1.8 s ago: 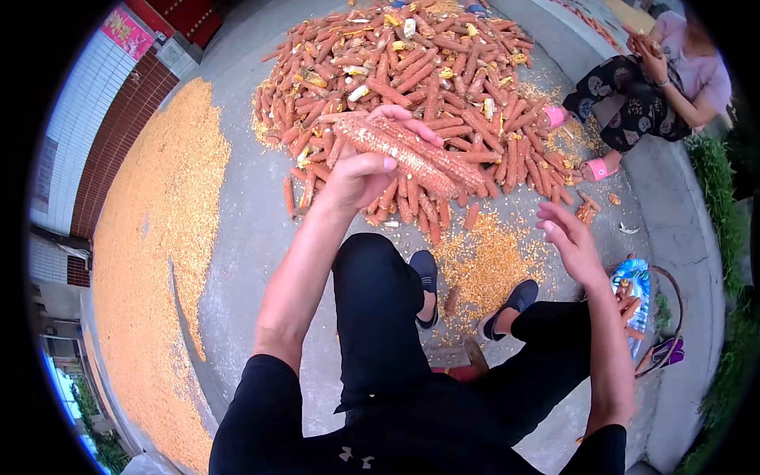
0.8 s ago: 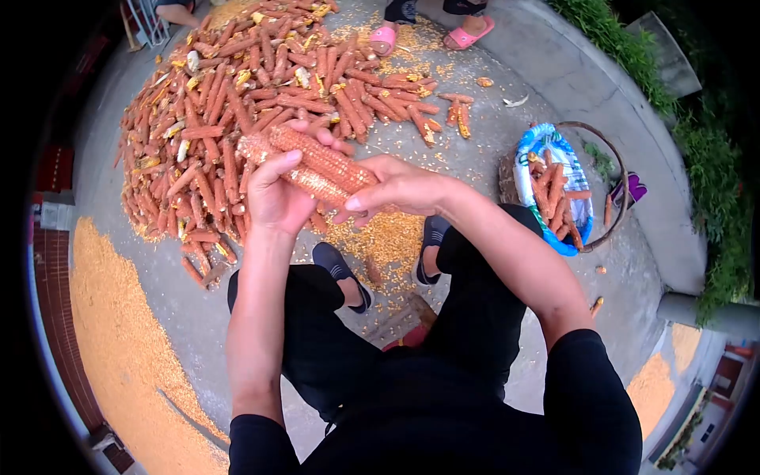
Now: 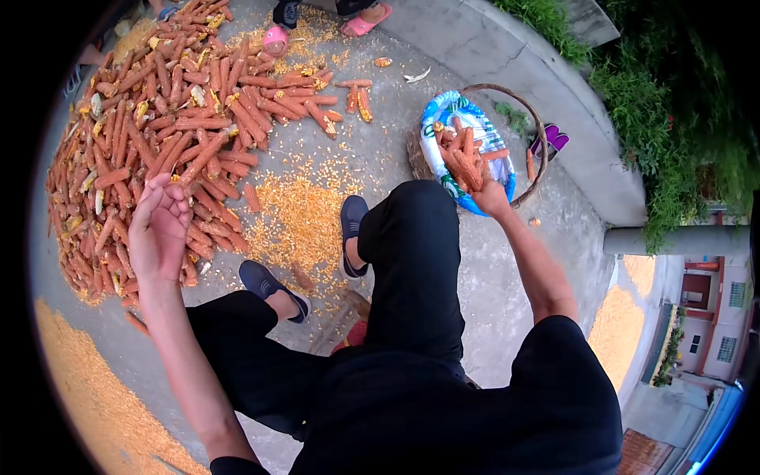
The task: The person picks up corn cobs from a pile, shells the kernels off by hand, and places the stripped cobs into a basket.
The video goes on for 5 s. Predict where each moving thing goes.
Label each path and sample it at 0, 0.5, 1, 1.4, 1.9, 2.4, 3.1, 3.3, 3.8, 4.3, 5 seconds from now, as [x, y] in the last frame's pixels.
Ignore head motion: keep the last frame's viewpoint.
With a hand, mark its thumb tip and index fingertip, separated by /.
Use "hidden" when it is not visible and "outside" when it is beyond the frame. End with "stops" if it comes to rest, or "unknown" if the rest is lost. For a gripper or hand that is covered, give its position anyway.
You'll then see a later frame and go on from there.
bunch of red corn cobs: [465, 164] [479, 133] [454, 142] [469, 121] hidden hidden hidden hidden hidden hidden hidden
bunch of red corn cobs: hidden hidden hidden hidden hidden hidden [186, 227] [189, 227] [259, 224] [249, 202] [241, 225]
left hand: [157, 189]/[167, 176] [180, 179]/[188, 168] [196, 174]/[207, 163] [170, 177]/[179, 165] [188, 209]/[184, 207] [235, 250]/[225, 249] [194, 221]/[182, 238] [199, 223]/[195, 235] [265, 245]/[286, 204] [253, 195]/[261, 164] [240, 224]/[275, 193]
right hand: [476, 191]/[481, 183] [474, 144]/[484, 143] [464, 162]/[468, 153] [482, 134]/[489, 127] [404, 110]/[398, 94] [346, 164]/[335, 159] [348, 159]/[342, 155] [345, 162]/[337, 157] [288, 163]/[281, 149] [234, 150]/[257, 130] [241, 146]/[235, 157]

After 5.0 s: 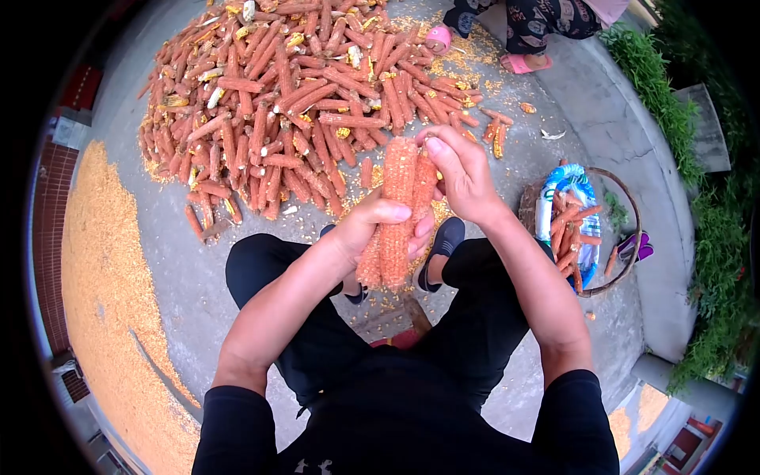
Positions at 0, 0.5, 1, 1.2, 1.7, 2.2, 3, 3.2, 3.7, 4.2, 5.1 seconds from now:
bunch of red corn cobs: [398, 208] [404, 200] [406, 205] [399, 199] [401, 197] [399, 195] [398, 198] [391, 201] [383, 197] [364, 168] [492, 144]
left hand: [407, 209]/[439, 196] [429, 209]/[419, 176] [428, 219]/[419, 184] [414, 210]/[422, 191] [414, 209]/[422, 185] [416, 202]/[417, 180] [417, 199]/[410, 171] [402, 194]/[421, 190] [384, 185]/[417, 181] [354, 144]/[390, 141] [348, 132]/[371, 132]
right hand: [433, 141]/[416, 144] [417, 137]/[423, 138] [423, 137]/[434, 156] [433, 133]/[434, 155] [422, 145]/[423, 134] [422, 144]/[424, 142] [426, 131]/[437, 147] [440, 127]/[441, 150] [418, 140]/[429, 147] [407, 150]/[410, 132] [496, 145]/[477, 127]

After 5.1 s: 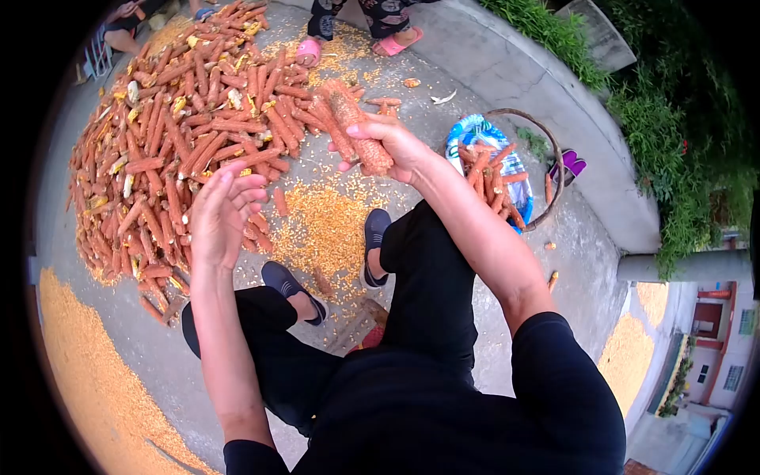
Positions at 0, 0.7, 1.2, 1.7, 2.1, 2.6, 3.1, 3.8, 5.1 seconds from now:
bunch of red corn cobs: [354, 128] [532, 217] [515, 205] [529, 167] [500, 169] hidden hidden hidden hidden
bunch of red corn cobs: hidden hidden hidden hidden hidden hidden hidden [182, 207] [224, 141]
left hand: [225, 172]/[247, 163] [169, 201]/[185, 189] [186, 199]/[199, 192] [201, 193]/[216, 185] [226, 198]/[234, 193] [303, 262]/[295, 248] [273, 250]/[264, 243] [194, 207]/[172, 215] [233, 148]/[229, 138]
right hand: [354, 127]/[338, 119] [524, 219]/[529, 221] [505, 212]/[515, 215] [525, 182]/[541, 175] [501, 186]/[501, 173] [389, 179]/[378, 169] [326, 233]/[315, 221] [310, 223]/[298, 209] [264, 171]/[271, 147]

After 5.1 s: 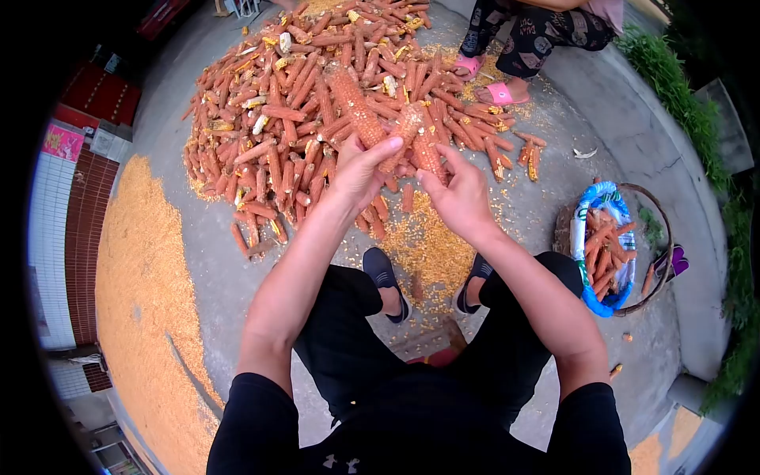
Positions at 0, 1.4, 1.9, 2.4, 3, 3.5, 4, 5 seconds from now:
bunch of red corn cobs: [389, 128] [423, 153] [425, 155] [422, 143] [537, 141] [637, 237] hidden hidden
left hand: [398, 140]/[394, 128] [427, 177]/[439, 154] [428, 179]/[442, 160] [426, 178]/[410, 151] [422, 176]/[418, 147] [426, 196]/[430, 178] [434, 210]/[438, 191] [398, 269]/[399, 252]
right hand: [422, 173]/[433, 152] [449, 145]/[445, 148] [461, 151]/[450, 159] [412, 185]/[419, 152] [526, 148]/[526, 143] [632, 225]/[631, 233] [618, 215]/[626, 213] [450, 169]/[455, 161]

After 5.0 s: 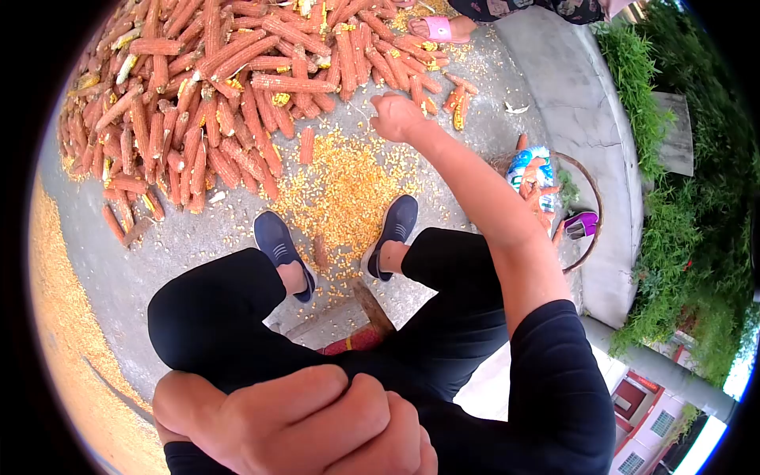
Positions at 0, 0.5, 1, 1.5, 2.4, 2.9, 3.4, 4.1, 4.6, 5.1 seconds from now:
bunch of red corn cobs: [297, 84] [279, 83] [335, 98] [557, 193] [538, 186] hidden hidden hidden hidden hidden
corn cob with yellow-kernel tip: hidden hidden hidden hidden hidden hidden [343, 58] [303, 122] [327, 48] [274, 127]
bare red corn cob: hidden hidden hidden hidden hidden hidden [355, 54] [315, 117] [353, 42] [338, 88]
left hand: [407, 424]/[416, 416] [349, 271]/[351, 248] [323, 265]/[318, 253] [332, 274]/[332, 251] [359, 268]/[363, 245] [364, 290]/[369, 273] [309, 283]/[328, 242] [288, 246]/[287, 223] [311, 162]/[266, 100] [380, 133]/[370, 94]
right hand: [373, 118]/[379, 107] [281, 100]/[299, 88] [340, 109]/[320, 116] [550, 196]/[535, 187] [516, 202]/[518, 199] [449, 172]/[450, 158] [351, 85]/[373, 73] [312, 149]/[322, 147] [334, 108]/[342, 89] [349, 200]/[347, 137]

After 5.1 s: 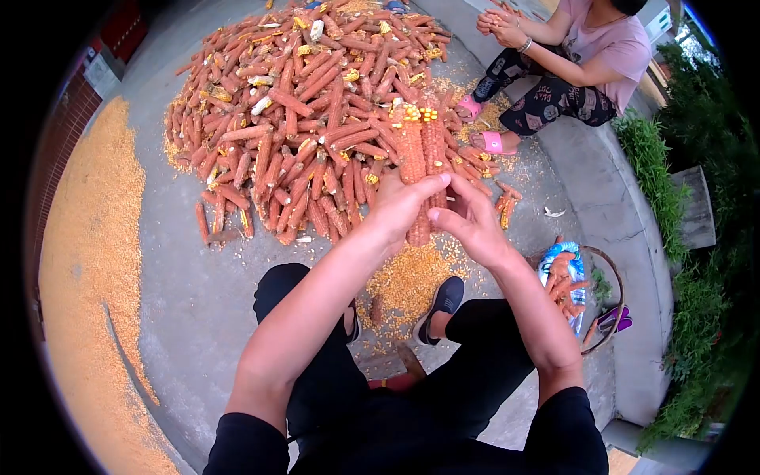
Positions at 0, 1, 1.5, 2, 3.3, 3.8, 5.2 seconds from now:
corn cob with yellow-kernel tip: [412, 166] [457, 215] [434, 198] [453, 204] [460, 215] [453, 216] [470, 218]
bare red corn cob: [435, 160] [474, 214] [456, 196] [479, 199] [482, 215] [477, 218] [445, 216]
left hand: [448, 178]/[445, 168] [476, 222]/[476, 216] [456, 199]/[462, 197] [468, 215]/[474, 198] [469, 229]/[460, 234] [463, 233]/[470, 202] [473, 240]/[464, 226]
right hand: [432, 206]/[434, 183] [502, 160]/[483, 170] [468, 183]/[464, 185] [497, 167]/[481, 157] [475, 177]/[473, 171] [488, 172]/[475, 162] [496, 167]/[487, 162]

